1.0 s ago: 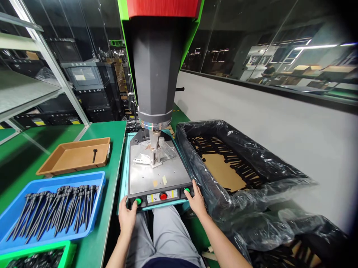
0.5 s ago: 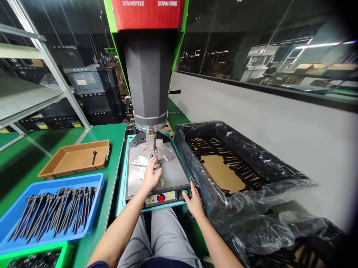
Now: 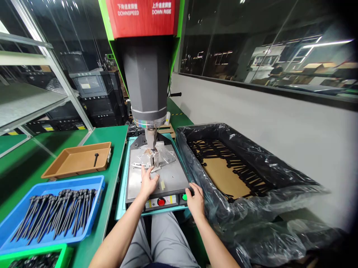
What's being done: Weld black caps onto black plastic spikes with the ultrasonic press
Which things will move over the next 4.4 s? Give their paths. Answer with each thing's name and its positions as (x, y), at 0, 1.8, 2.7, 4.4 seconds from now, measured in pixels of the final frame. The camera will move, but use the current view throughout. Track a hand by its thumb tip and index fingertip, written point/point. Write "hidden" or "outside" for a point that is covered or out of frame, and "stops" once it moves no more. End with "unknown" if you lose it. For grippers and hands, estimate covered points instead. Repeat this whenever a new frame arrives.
black plastic spike with cap: (153, 159) (151, 155) (144, 191) (48, 218)
left hand: (158, 174)/(154, 166) (154, 163)/(144, 153) (148, 197)/(152, 192) (57, 214)/(56, 213)
right hand: (188, 188)/(188, 184) (155, 153)/(154, 150) (147, 196)/(147, 185) (143, 211)/(146, 213)

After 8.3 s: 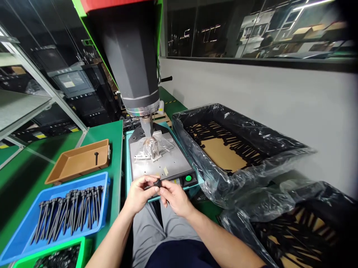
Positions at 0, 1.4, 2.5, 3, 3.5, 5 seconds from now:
black plastic spike: (162, 188) (154, 157) (152, 149) stops
small black cap: (157, 182) (152, 150) hidden hidden hidden hidden
left hand: (158, 189)/(156, 183) (148, 158)/(142, 153) (150, 155)/(143, 149) (153, 156)/(145, 151) (152, 158)/(145, 152) (152, 161)/(145, 153)
right hand: (160, 188)/(158, 193) (151, 154)/(151, 150) (152, 141)/(150, 140) (167, 137)/(162, 136) (166, 140)/(165, 141) (170, 141)/(170, 141)

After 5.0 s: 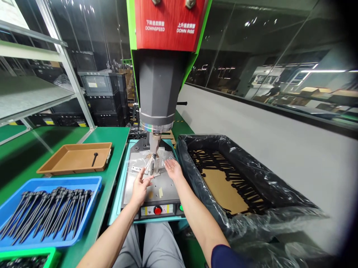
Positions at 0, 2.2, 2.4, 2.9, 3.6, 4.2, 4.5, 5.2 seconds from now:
right hand: (172, 160)/(172, 160) (184, 206)/(191, 199) (184, 207)/(191, 200) (184, 207)/(191, 201) (184, 208)/(191, 201) (185, 208)/(191, 202) (182, 209)/(187, 201) (153, 160)/(155, 153)

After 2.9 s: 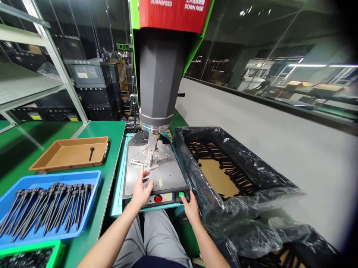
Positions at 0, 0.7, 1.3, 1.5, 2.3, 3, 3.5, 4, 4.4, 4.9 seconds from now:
black plastic spike: (152, 158) (152, 158) (152, 158) (152, 158) (152, 154) (152, 153) (157, 173) (158, 176) (156, 176) (154, 178)
small black cap: hidden hidden hidden hidden (153, 148) (157, 156) (159, 163) (160, 169) (157, 170) (155, 173)
left hand: (152, 181)/(143, 166) (157, 171)/(145, 158) (159, 171)/(146, 157) (159, 168)/(145, 155) (156, 164)/(146, 151) (154, 163)/(144, 150) (153, 169)/(145, 156) (156, 183)/(157, 175) (156, 184)/(158, 180) (155, 184)/(157, 181)
right hand: (183, 195)/(189, 189) (183, 196)/(189, 189) (184, 196)/(189, 190) (182, 197)/(186, 189) (153, 152)/(154, 146) (153, 147)/(151, 145) (161, 164)/(160, 162) (160, 171)/(159, 167) (157, 176)/(155, 168) (154, 179)/(152, 178)

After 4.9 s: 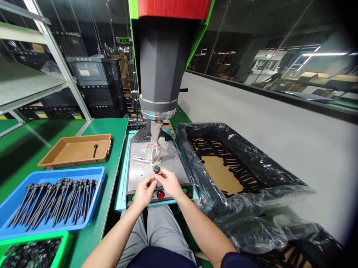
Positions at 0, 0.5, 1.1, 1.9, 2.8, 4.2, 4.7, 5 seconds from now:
black plastic spike: (156, 174) (155, 175) (129, 193) (36, 206) hidden hidden hidden hidden
small black cap: (157, 169) (155, 169) (130, 182) hidden hidden hidden hidden hidden
black plastic spike: hidden hidden hidden hidden hidden (293, 223) (167, 203) (164, 188)
small black cap: hidden hidden hidden hidden hidden (78, 203) (138, 181) (157, 178)
left hand: (157, 180)/(159, 177) (159, 186)/(161, 184) (134, 205)/(136, 204) (43, 211)/(44, 208) unknown
right hand: (156, 175)/(154, 174) (153, 176)/(154, 175) (128, 193)/(131, 194) (135, 198)/(136, 198) unknown

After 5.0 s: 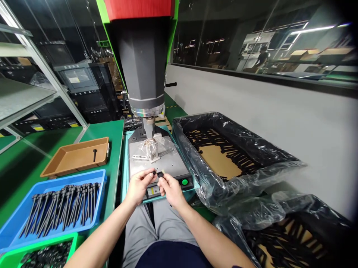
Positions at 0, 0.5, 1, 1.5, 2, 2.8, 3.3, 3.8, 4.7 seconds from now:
black plastic spike: (163, 181) (163, 181) (163, 183) (161, 185) (161, 184) (160, 188) (161, 187) (168, 191) (173, 169)
small black cap: (154, 172) (160, 176) (159, 178) (158, 179) (157, 180) (156, 183) (158, 182) (161, 178) (170, 156)
left hand: (154, 175)/(155, 170) (158, 177)/(157, 173) (158, 180)/(157, 176) (157, 182)/(155, 177) (155, 182)/(153, 178) (155, 184)/(154, 180) (156, 187)/(159, 180) (160, 183)/(161, 176) (148, 154)/(153, 156)
right hand: (159, 177)/(158, 181) (161, 181)/(160, 185) (160, 182)/(159, 186) (157, 185)/(157, 188) (157, 185)/(156, 185) (156, 188)/(155, 189) (157, 186)/(158, 191) (160, 181)/(161, 186) (169, 156)/(168, 155)

